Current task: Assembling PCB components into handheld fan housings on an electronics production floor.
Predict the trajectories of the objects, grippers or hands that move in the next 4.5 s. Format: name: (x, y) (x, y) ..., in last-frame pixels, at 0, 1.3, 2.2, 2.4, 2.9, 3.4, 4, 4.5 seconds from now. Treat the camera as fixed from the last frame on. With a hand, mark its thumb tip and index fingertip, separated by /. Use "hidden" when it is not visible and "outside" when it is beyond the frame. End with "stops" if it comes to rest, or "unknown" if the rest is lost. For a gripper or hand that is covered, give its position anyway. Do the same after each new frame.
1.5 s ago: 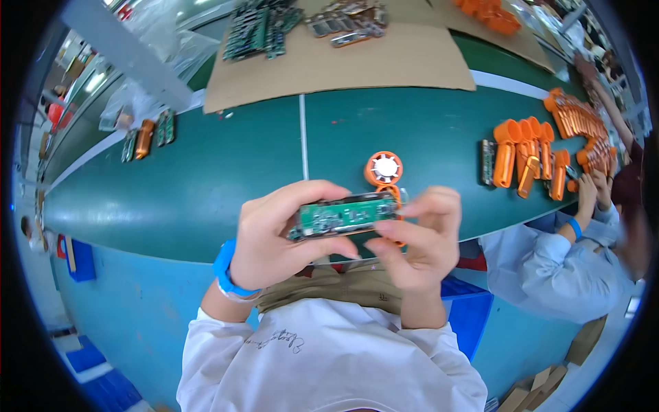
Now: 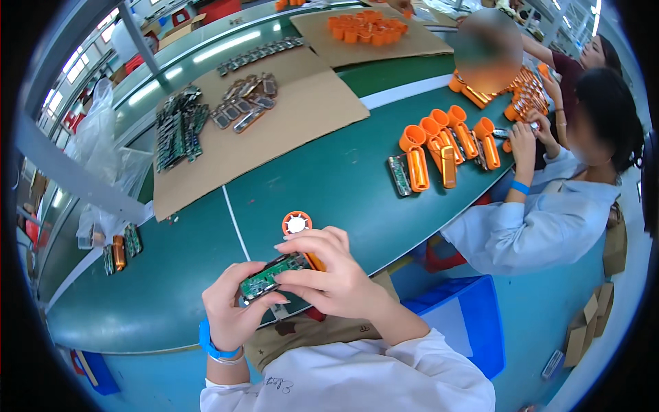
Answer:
green circuit board in metallic cover: (274, 276) (279, 230) (305, 56) (281, 56) hidden hidden hidden hidden
left hand: (285, 295)/(259, 267) (256, 289)/(202, 234) (218, 283)/(197, 262) (215, 274)/(200, 255) (279, 289)/(266, 271) (235, 269)/(265, 252) (244, 272)/(265, 250) (260, 274)/(277, 255)
right hand: (290, 288)/(282, 281) (305, 232)/(297, 207) (309, 55)/(322, 51) (309, 41)/(326, 42) (348, 246)/(345, 232) (333, 239)/(332, 232) (331, 234)/(327, 226) (315, 241)/(314, 239)

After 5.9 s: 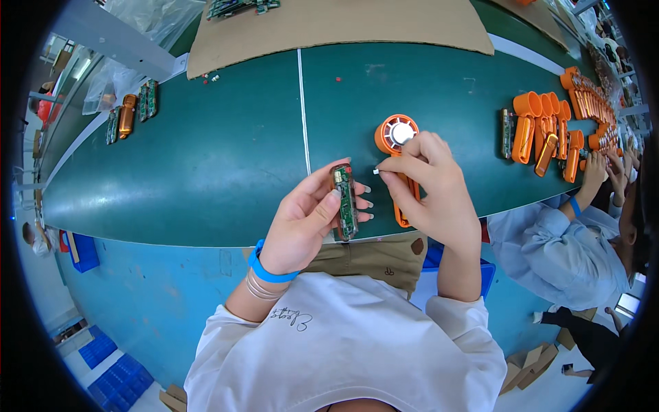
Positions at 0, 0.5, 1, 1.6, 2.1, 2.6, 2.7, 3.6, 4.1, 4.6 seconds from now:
green circuit board in gold cover: (345, 201) (361, 200) (366, 201) (368, 195) (362, 201) (364, 204) (364, 205) (368, 193) (360, 198) (362, 201)
left hand: (337, 191)/(349, 161) (362, 197)/(368, 161) (368, 204)/(367, 159) (369, 198)/(368, 159) (361, 193)/(366, 164) (364, 201)/(365, 157) (364, 202)/(365, 158) (367, 201)/(370, 155) (360, 194)/(360, 152) (362, 196)/(362, 153)
right hand: (388, 180)/(389, 172) (386, 180)/(386, 176) (390, 180)/(389, 179) (396, 179)/(395, 165) (419, 173)/(417, 162) (383, 189)/(382, 182) (384, 188)/(382, 183) (389, 184)/(388, 183) (408, 214)/(398, 201) (395, 185)/(390, 177)

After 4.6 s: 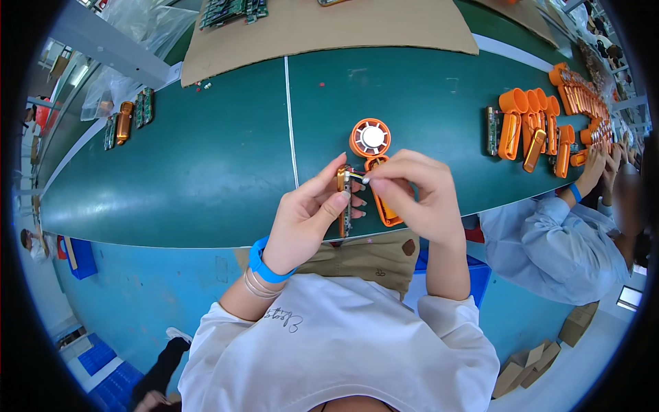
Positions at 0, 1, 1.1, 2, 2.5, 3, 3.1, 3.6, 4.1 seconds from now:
green circuit board in gold cover: (345, 200) (348, 194) (349, 192) (400, 177) (408, 184) (396, 189) (393, 189) (391, 181) (395, 176)
left hand: (346, 196)/(346, 154) (350, 197)/(348, 150) (351, 196)/(349, 150) (363, 179)/(356, 151) (368, 191)/(373, 155) (365, 196)/(379, 161) (369, 196)/(379, 165) (366, 199)/(371, 180) (378, 119)/(391, 103)
right hand: (377, 184)/(372, 176) (363, 183)/(364, 181) (363, 182)/(363, 180) (407, 197)/(413, 181) (420, 205)/(417, 185) (400, 213)/(408, 186) (395, 212)/(405, 186) (388, 203)/(404, 179) (387, 196)/(404, 174)

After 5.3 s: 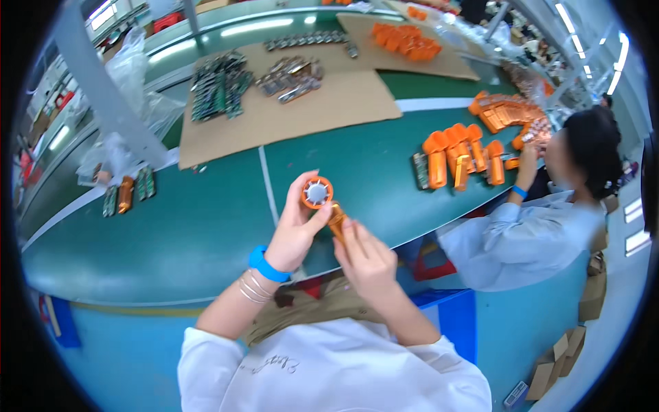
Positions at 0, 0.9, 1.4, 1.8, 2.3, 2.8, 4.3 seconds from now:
green circuit board in gold cover: (338, 221) (303, 255) (303, 257) (302, 259) (298, 260) (299, 264) (306, 263)
orange handheld fan housing: (328, 210) (283, 237) (281, 235) (279, 236) (278, 240) (279, 247) (286, 248)
left hand: (327, 210)/(311, 174) (278, 255)/(239, 207) (282, 255)/(232, 206) (279, 260)/(229, 207) (282, 261)/(228, 211) (288, 269)/(230, 219) (282, 268)/(227, 217)
right hand: (339, 242)/(347, 223) (324, 270)/(326, 247) (316, 271)/(318, 244) (314, 275)/(316, 245) (317, 265)/(317, 250) (323, 268)/(320, 260) (324, 275)/(330, 241)

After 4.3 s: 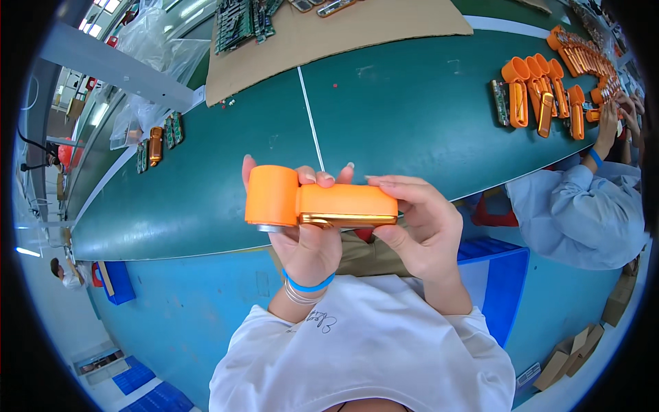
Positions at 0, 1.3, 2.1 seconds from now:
green circuit board in gold cover: (348, 219) (417, 205) hidden
orange handheld fan housing: (320, 200) (427, 176) (469, 147)
left hand: (311, 231)/(249, 158) (405, 228)/(391, 175) (428, 189)/(433, 143)
right hand: (373, 234)/(383, 188) (448, 198)/(425, 149) (434, 178)/(445, 141)

